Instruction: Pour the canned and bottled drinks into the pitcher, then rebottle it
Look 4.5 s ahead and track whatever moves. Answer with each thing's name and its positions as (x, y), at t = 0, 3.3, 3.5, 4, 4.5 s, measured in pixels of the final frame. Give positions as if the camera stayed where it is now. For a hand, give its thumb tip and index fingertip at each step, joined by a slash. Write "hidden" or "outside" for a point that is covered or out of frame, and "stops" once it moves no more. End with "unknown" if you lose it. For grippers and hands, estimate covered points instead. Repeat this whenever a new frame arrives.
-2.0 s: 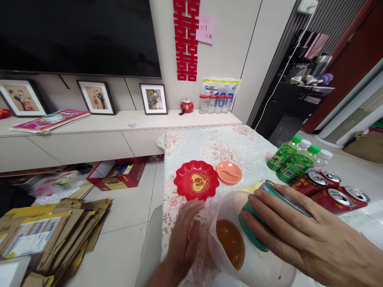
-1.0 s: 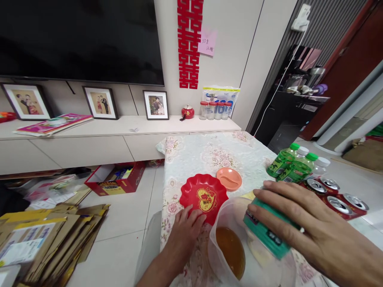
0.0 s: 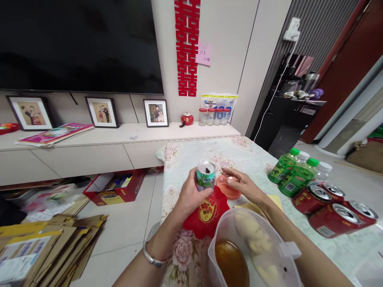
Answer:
green drink can: (205, 177) (188, 181) (188, 181) (188, 181) hidden
red can with yellow characters: (333, 221) (317, 197) (296, 187) (280, 196) (240, 210)
left hand: (210, 189)/(202, 169) (212, 208)/(202, 186) (268, 215)/(246, 169) (268, 221)/(254, 169) (212, 223)/(236, 191)

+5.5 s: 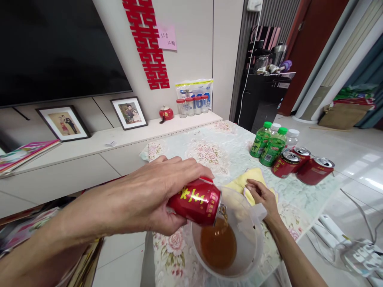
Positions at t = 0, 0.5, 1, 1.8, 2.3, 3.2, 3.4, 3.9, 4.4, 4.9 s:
red can with yellow characters: (194, 201) (199, 201) (204, 201) (210, 206) (210, 208) (211, 213) (212, 215) (212, 215) (217, 215) (222, 220)
left hand: (179, 210)/(209, 196) (183, 211)/(203, 201) (190, 209)/(204, 203) (207, 218)/(202, 205) (208, 217)/(197, 203) (204, 222)/(198, 211) (208, 223)/(201, 211) (204, 226)/(200, 215) (212, 224)/(206, 210) (216, 228)/(212, 212)

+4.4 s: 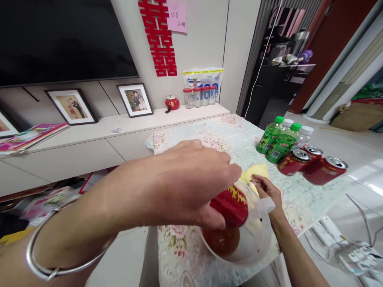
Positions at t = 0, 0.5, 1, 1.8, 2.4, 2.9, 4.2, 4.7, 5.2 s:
red can with yellow characters: (228, 205) (233, 210) (218, 162) (140, 138) (153, 154) (159, 152) (163, 151) stops
red can with silver top: (326, 171) (326, 171) (326, 171) (326, 171) (326, 171) (326, 171) (330, 168) (323, 181) (303, 171)
left hand: (223, 214)/(217, 199) (226, 218)/(223, 201) (221, 174)/(219, 150) (147, 141)/(140, 133) (161, 158)/(152, 151) (166, 161)/(160, 149) (168, 191)/(161, 181) (168, 197)/(158, 186) (182, 185)/(185, 180)
right hand: (253, 182)/(253, 178) (253, 182)/(253, 178) (253, 182)/(253, 178) (254, 183)/(254, 178) (255, 183)/(254, 178) (255, 183)/(254, 178) (322, 169)/(326, 165) (306, 182)/(317, 183) (282, 185)/(296, 165)

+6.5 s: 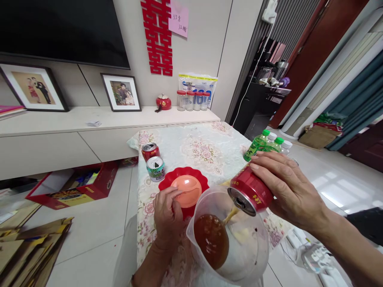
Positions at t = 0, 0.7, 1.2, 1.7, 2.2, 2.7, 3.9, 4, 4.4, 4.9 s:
red can with silver top: (253, 188) (248, 192) (246, 193) (242, 195) (240, 195) (238, 194) (234, 186) (234, 168) (201, 155) (179, 155)
left hand: (173, 198)/(181, 193) (173, 199)/(182, 194) (174, 199)/(182, 195) (173, 200)/(183, 195) (174, 200)/(184, 195) (174, 200)/(184, 196) (173, 202)/(184, 197) (171, 202)/(182, 197) (161, 198)/(165, 188) (160, 197)/(163, 186)
right hand: (257, 179)/(252, 168) (256, 182)/(243, 175) (258, 184)/(239, 179) (252, 190)/(230, 188) (248, 195)/(226, 191) (248, 196)/(225, 193) (243, 181)/(229, 167) (234, 175)/(231, 151) (198, 163)/(201, 153) (177, 158)/(176, 155)

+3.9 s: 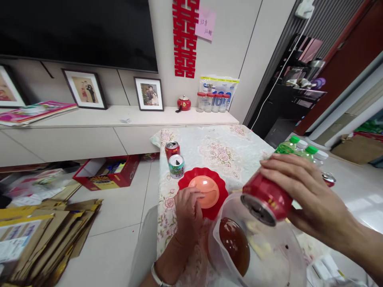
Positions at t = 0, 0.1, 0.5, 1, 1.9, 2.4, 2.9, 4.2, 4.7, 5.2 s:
red can with silver top: (269, 195) (265, 175) (223, 157) (200, 155) (195, 157) (195, 157) (195, 157) (195, 157) (195, 157) hidden
red can with black rim band: hidden hidden (304, 184) (304, 184) (304, 184) (304, 184) (302, 182) (317, 168) (261, 167) (223, 176)
left hand: (193, 200)/(204, 197) (191, 200)/(202, 197) (181, 195)/(186, 186) (181, 193)/(184, 184) (187, 191)/(188, 186) (190, 192)/(190, 187) (190, 191)/(191, 187) (232, 192)/(229, 167) (272, 185)/(243, 143) (216, 187)/(224, 155)
right hand: (273, 190)/(260, 173) (261, 182)/(260, 157) (218, 165)/(220, 155) (196, 157)/(196, 155) (249, 175)/(250, 171) (304, 189)/(309, 187) (294, 185)/(298, 184) (274, 185)/(283, 167) (265, 186)/(261, 146) (265, 188)/(266, 194)

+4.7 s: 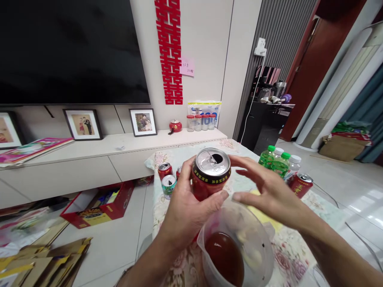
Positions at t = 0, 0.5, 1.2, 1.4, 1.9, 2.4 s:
red can with black rim band: (210, 175) (196, 186) (207, 198) (209, 200) (214, 202) (216, 199)
left hand: (229, 187)/(209, 159) (197, 198)/(200, 169) (192, 208)/(213, 188) (195, 208)/(215, 193) (203, 208)/(220, 197) (198, 197)/(220, 191)
right hand: (231, 190)/(227, 159) (255, 197)/(257, 202) (252, 199)/(254, 202) stops

